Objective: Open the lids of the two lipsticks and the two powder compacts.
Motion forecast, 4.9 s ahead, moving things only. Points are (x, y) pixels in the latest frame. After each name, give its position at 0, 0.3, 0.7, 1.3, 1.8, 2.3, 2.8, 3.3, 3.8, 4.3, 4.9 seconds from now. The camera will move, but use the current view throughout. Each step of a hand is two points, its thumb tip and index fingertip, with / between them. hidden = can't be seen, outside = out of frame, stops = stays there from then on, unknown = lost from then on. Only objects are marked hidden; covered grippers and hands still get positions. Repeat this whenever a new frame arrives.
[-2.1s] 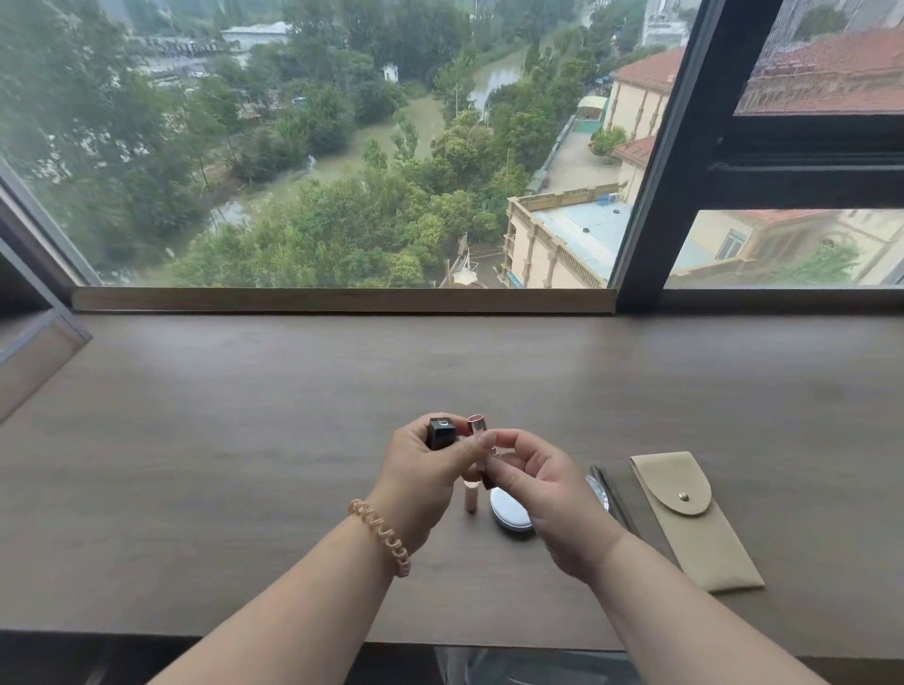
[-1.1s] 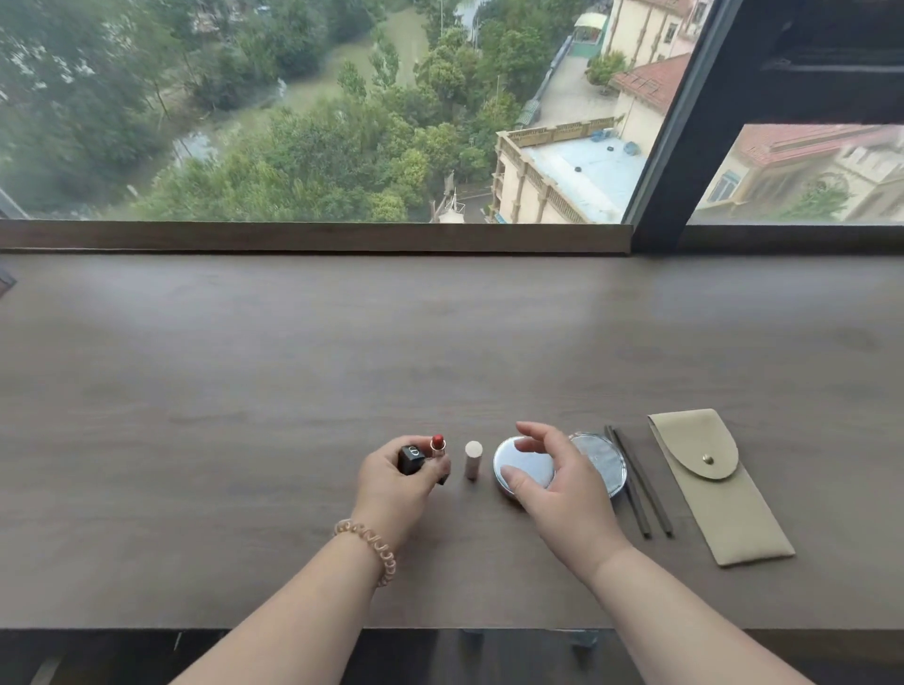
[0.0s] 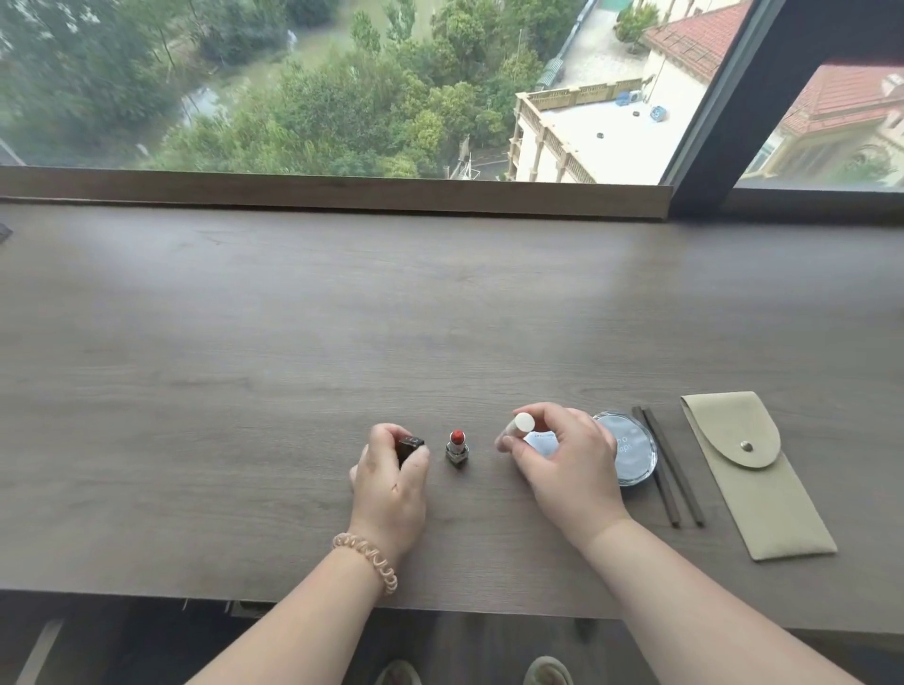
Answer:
black lipstick cap: (408, 448) (428, 457) (433, 458) stops
pink lip gloss tube: (506, 439) (510, 438) (514, 418) (577, 361) (534, 352) (531, 353) (546, 376) (425, 397) (468, 476) (479, 470) (486, 471)
cream lip gloss cap with applicator: (521, 425) (529, 422) (548, 387) (627, 362) (589, 347) (580, 354) (630, 385) (615, 418) (495, 439) (484, 447) (488, 449)
left hand: (423, 451)/(413, 445) (435, 462)/(426, 438) (470, 427)/(422, 346) (596, 334)/(581, 392) (543, 315)/(541, 362) (527, 314)/(525, 381) (547, 325)/(566, 381) (425, 386)/(452, 396) (483, 481)/(475, 481) (487, 469)/(477, 468) (493, 473)/(479, 452)
right hand: (502, 439)/(512, 430) (512, 437)/(517, 432) (520, 398)/(531, 376) (631, 259)/(589, 374) (558, 326)/(570, 346) (568, 331)/(555, 363) (593, 396)/(612, 380) (587, 421)/(607, 420) (486, 444)/(489, 433) (480, 455)/(479, 439) (541, 477)/(530, 413)

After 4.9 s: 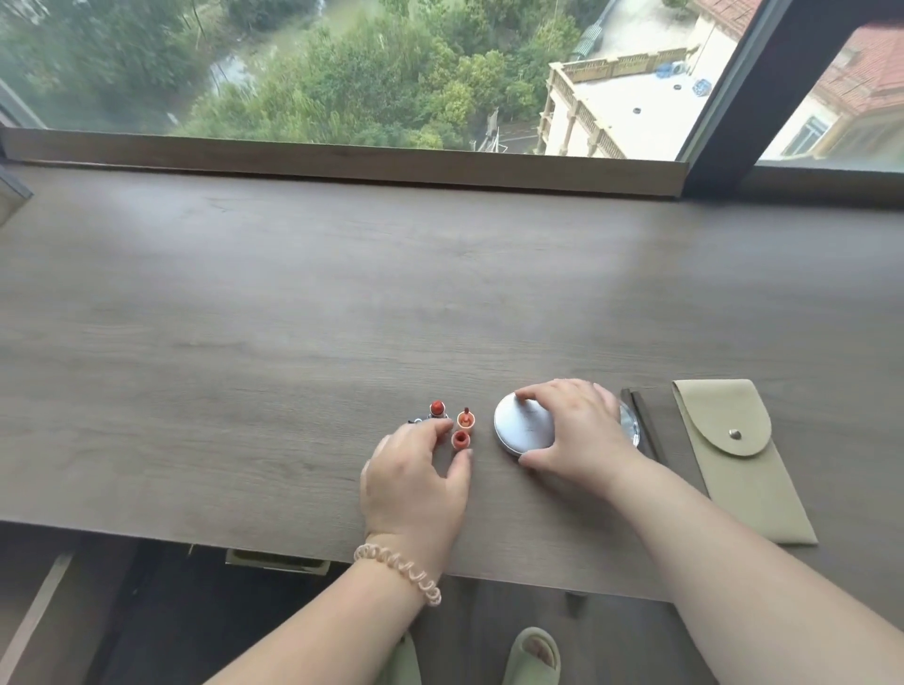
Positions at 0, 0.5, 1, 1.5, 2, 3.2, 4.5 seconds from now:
matte silver powder compact: (525, 425) (607, 340) (681, 349) (698, 377) (609, 406) (519, 443) (553, 438)
shiny clear-lidded powder compact: (627, 425) (627, 425) (627, 425) (627, 425) (627, 425) (599, 428) (682, 411)
left hand: (468, 444)/(455, 423) (694, 379)/(597, 289) (770, 396)/(692, 321) (743, 413)/(709, 345) (607, 429)/(612, 402) (521, 461)/(498, 441) (724, 467)/(691, 390)
right hand: (520, 452)/(514, 389) (645, 383)/(608, 330) (786, 398)/(668, 315) (814, 348)/(708, 337) (635, 343)/(620, 380) (583, 465)/(591, 396) (699, 451)/(678, 387)

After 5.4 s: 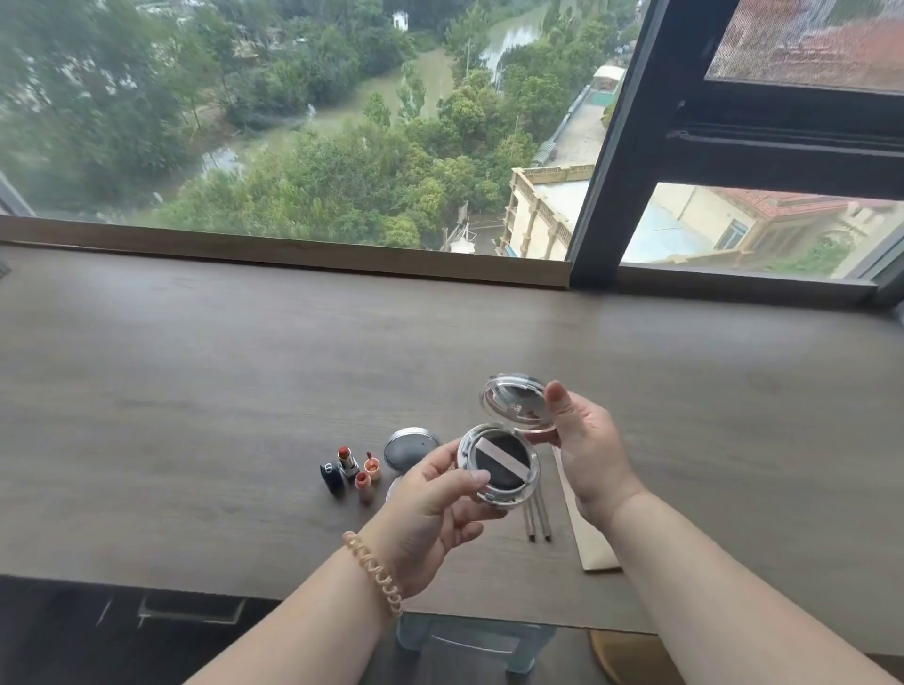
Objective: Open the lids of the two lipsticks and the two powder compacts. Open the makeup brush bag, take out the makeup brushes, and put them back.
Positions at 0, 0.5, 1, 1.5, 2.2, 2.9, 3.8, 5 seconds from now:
shiny clear-lidded powder compact: (504, 446) (494, 480) (481, 474) (478, 472) (505, 481) stops
brown makeup pencil: (541, 506) (541, 506) (541, 506) (541, 506) (534, 481) (587, 428) (847, 419) (554, 494)
brown makeup pencil: (528, 516) (528, 516) (528, 516) (528, 516) (528, 516) (528, 516) (528, 516) (528, 482)
left hand: (497, 487)/(502, 447) (489, 520)/(491, 503) (479, 514)/(473, 503) (470, 509)/(449, 482) (480, 497)/(467, 470) (548, 431)/(544, 409) (424, 460)/(417, 492) (530, 479)/(506, 480)
right hand: (546, 383)/(508, 394) (512, 417)/(508, 448) (498, 423)/(497, 446) (494, 431)/(493, 450) (527, 509)/(546, 506) (582, 432)/(592, 427) (869, 394)/(833, 409) (530, 529)/(553, 527)

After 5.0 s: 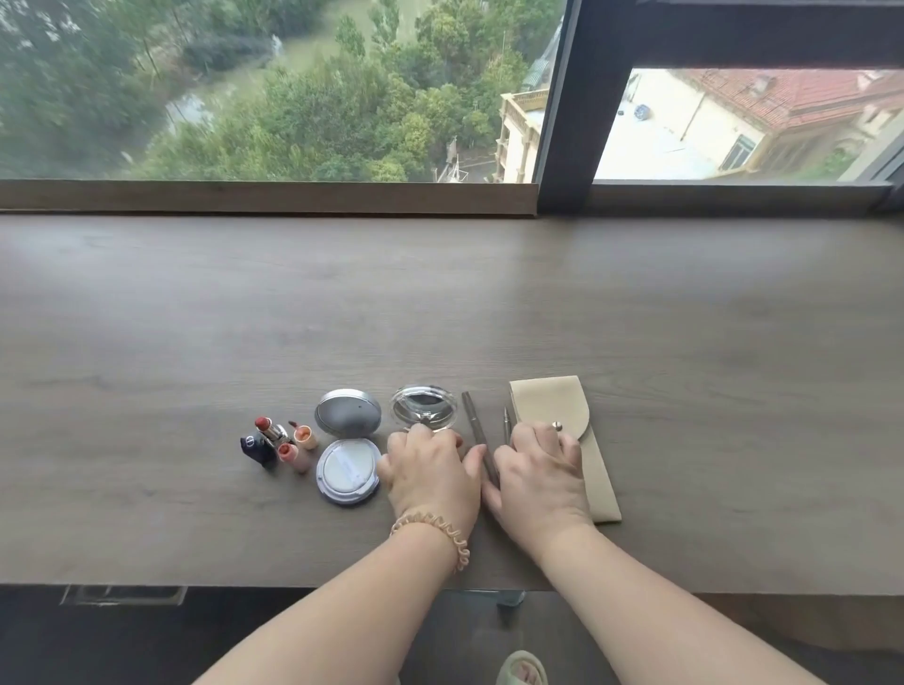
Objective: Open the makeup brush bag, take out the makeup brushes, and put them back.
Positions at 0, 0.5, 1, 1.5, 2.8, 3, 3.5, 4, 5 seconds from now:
brown makeup pencil: (480, 439) (510, 379) (531, 341) (756, 344) (502, 453) stops
short brown pencil cap: (468, 404) (466, 368) (464, 369) hidden hidden hidden hidden hidden hidden
beige makeup brush pouch: (565, 446) (565, 446) (565, 446) (565, 446) (565, 446) (557, 454) (590, 418) (584, 459) (508, 512)
left hand: (480, 437)/(456, 439) (454, 401)/(446, 364) (500, 357)/(494, 354) (388, 393)/(379, 429) (484, 439)/(478, 424) (488, 441)/(487, 425) (600, 427)/(577, 405) (604, 471)/(600, 420) (529, 520)/(531, 447)
right hand: (485, 490)/(509, 487) (536, 385)/(545, 398) (538, 305)/(530, 326) (767, 317)/(738, 335) (567, 462)/(612, 435) (580, 455)/(598, 447) (620, 420)/(611, 423) (619, 390)/(605, 394) (507, 355)/(541, 374)

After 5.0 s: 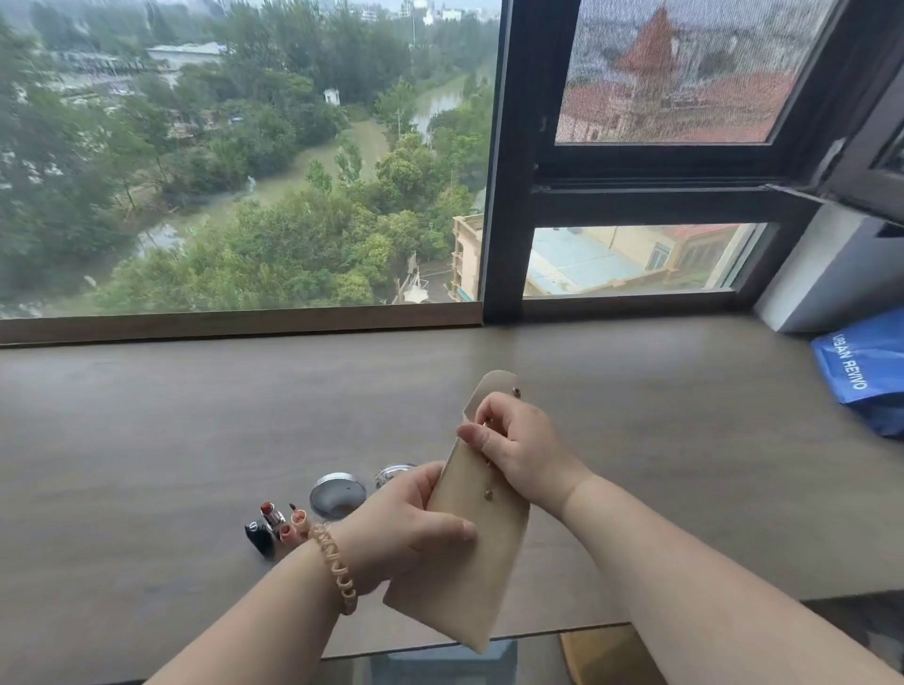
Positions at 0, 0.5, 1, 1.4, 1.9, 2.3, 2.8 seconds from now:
beige makeup brush pouch: (466, 531) (459, 544) (474, 536) (486, 525) (509, 515) (533, 534) (534, 517)
bunch of makeup brushes: hidden (511, 456) (503, 450) (508, 448) (511, 441) (530, 481) (523, 474)
left hand: (478, 528)/(479, 487) (468, 504)/(475, 483) (487, 526)/(502, 492) (494, 518)/(508, 468) (513, 512)/(513, 463) (520, 587)/(504, 560) (527, 560)/(506, 547)
right hand: (457, 423)/(481, 435) (491, 417)/(511, 427) (476, 401)/(498, 415) (490, 418)/(508, 409) (514, 452)/(513, 452) (537, 501)/(540, 486) (524, 522)/(537, 477)

